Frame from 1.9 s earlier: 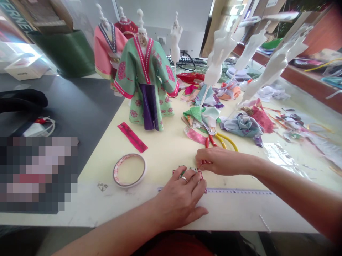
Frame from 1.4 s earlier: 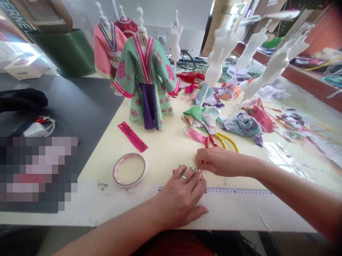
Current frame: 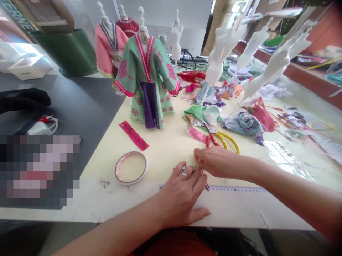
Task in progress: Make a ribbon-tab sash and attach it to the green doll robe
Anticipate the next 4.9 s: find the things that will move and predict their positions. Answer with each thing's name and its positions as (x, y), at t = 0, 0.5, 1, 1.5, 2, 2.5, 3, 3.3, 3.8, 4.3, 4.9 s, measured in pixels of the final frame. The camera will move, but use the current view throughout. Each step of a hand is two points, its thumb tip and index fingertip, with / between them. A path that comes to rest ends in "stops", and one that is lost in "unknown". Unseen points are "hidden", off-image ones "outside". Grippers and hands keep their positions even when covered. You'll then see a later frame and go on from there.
left hand: (211, 211)/(207, 176) (213, 212)/(208, 176) (212, 212)/(207, 175) (212, 212)/(207, 176) (212, 213)/(207, 177) (211, 211)/(208, 178) (185, 201)/(186, 181) (179, 203)/(179, 184) (178, 201)/(178, 182) (178, 200)/(178, 182) (161, 185)/(165, 180)
right hand: (203, 164)/(201, 164) (202, 162)/(202, 162) (202, 162)/(200, 161) (203, 162)/(200, 161) (203, 164)/(199, 162) (204, 163)/(200, 162) (202, 164)/(200, 164) (201, 164)/(201, 165) (197, 162)/(200, 166) (197, 161)/(199, 165) (196, 165)/(193, 168)

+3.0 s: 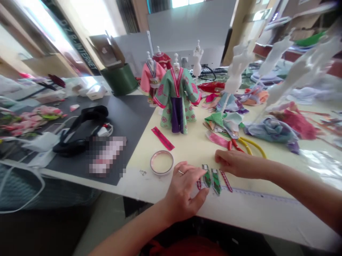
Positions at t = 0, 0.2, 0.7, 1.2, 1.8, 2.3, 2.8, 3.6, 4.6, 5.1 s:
narrow red ribbon tab with pearls: (199, 183) (199, 183) (199, 183) (199, 183) (199, 183) (196, 181) (196, 181) (197, 182) (198, 170) (197, 170)
left hand: (207, 189)/(208, 172) (202, 190)/(202, 175) (201, 189)/(201, 175) (201, 188)/(201, 174) (187, 174)/(190, 171) (188, 178)/(192, 175) (191, 182)/(194, 177) (199, 189)/(201, 176) (209, 199)/(200, 179) (209, 200)/(199, 179)
right hand: (223, 165)/(221, 165) (222, 166)/(221, 166) (218, 164)/(221, 167) (218, 163)/(220, 167) (216, 162)/(214, 165) (197, 176)/(194, 177) (195, 175)/(197, 179) (210, 164)/(214, 169) (200, 166)/(203, 168) (201, 166)/(204, 168)

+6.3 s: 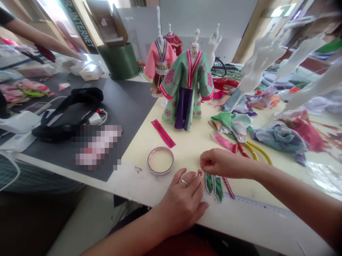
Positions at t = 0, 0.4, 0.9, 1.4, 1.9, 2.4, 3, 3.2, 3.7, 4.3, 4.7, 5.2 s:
left hand: (208, 202)/(207, 182) (207, 203)/(206, 183) (208, 203)/(206, 182) (208, 204)/(206, 182) (208, 204)/(206, 182) (208, 203)/(207, 182) (208, 204)/(207, 182) (208, 204)/(207, 181) (212, 208)/(207, 181) (214, 211)/(206, 181) (212, 209)/(207, 180) (209, 206)/(208, 183)
right hand: (209, 168)/(209, 173) (208, 169)/(207, 174) (208, 169)/(207, 172) (206, 169)/(205, 172) (205, 169)/(205, 171) (205, 168)/(206, 172) (205, 168)/(205, 172) (204, 168)/(204, 171) (203, 169)/(202, 165) (205, 167)/(202, 164) stops

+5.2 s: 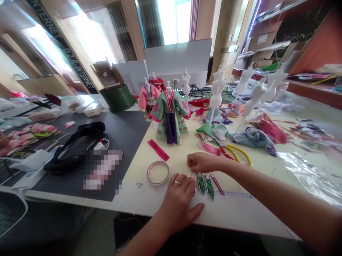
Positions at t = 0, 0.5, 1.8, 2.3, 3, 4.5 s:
narrow red ribbon tab with pearls: hidden (194, 188) (195, 180) hidden hidden outside
left hand: (202, 203)/(199, 183) (198, 194)/(197, 178) (189, 182)/(191, 186) (202, 198)/(206, 202) (234, 253)/(237, 245) outside
right hand: (195, 169)/(193, 168) (225, 168)/(225, 170) (243, 208)/(243, 209) (227, 210)/(220, 207) (236, 251)/outside outside

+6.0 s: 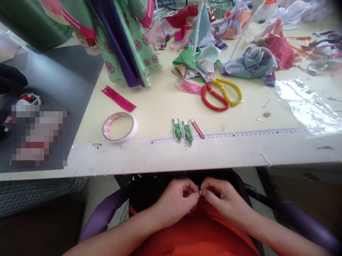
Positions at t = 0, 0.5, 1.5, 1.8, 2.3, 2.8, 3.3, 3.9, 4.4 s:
narrow red ribbon tab with pearls: (200, 193) (199, 190) (199, 192) (199, 191) (199, 191) (199, 192) (200, 194) (204, 195) (210, 203)
left hand: (201, 194)/(200, 199) (200, 191)/(199, 196) (197, 196)/(200, 202) (197, 198)/(200, 202) (198, 197)/(200, 203) (198, 198)/(200, 201) (199, 200)/(202, 204) (207, 196)/(202, 198) (206, 201)/(205, 206)
right hand: (203, 191)/(205, 200) (204, 187)/(204, 194) (205, 194)/(201, 200) (206, 195)/(202, 202) (206, 194)/(202, 202) (207, 194)/(204, 202) (208, 197)/(206, 203) (207, 190)/(210, 199) (209, 185)/(210, 192)

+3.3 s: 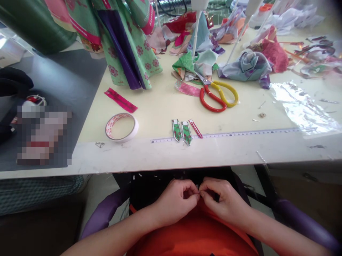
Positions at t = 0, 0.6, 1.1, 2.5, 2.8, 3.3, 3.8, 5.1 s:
narrow red ribbon tab with pearls: (199, 191) (201, 191) (206, 197) (160, 135) (161, 132) stops
green pointed ribbon tab with pearl edging: (177, 130) (177, 130) (177, 130) (177, 130) (176, 130) (177, 136) (178, 139) (199, 188)
left hand: (198, 197)/(200, 201) (205, 193)/(200, 195) (204, 197)/(203, 201) (159, 132)/(160, 133) (176, 147)/(179, 139) (183, 155)/(186, 149) (185, 160)/(183, 151) (197, 201)/(199, 193)
right hand: (206, 194)/(204, 201) (206, 188)/(208, 196) (207, 182)/(208, 190) unknown

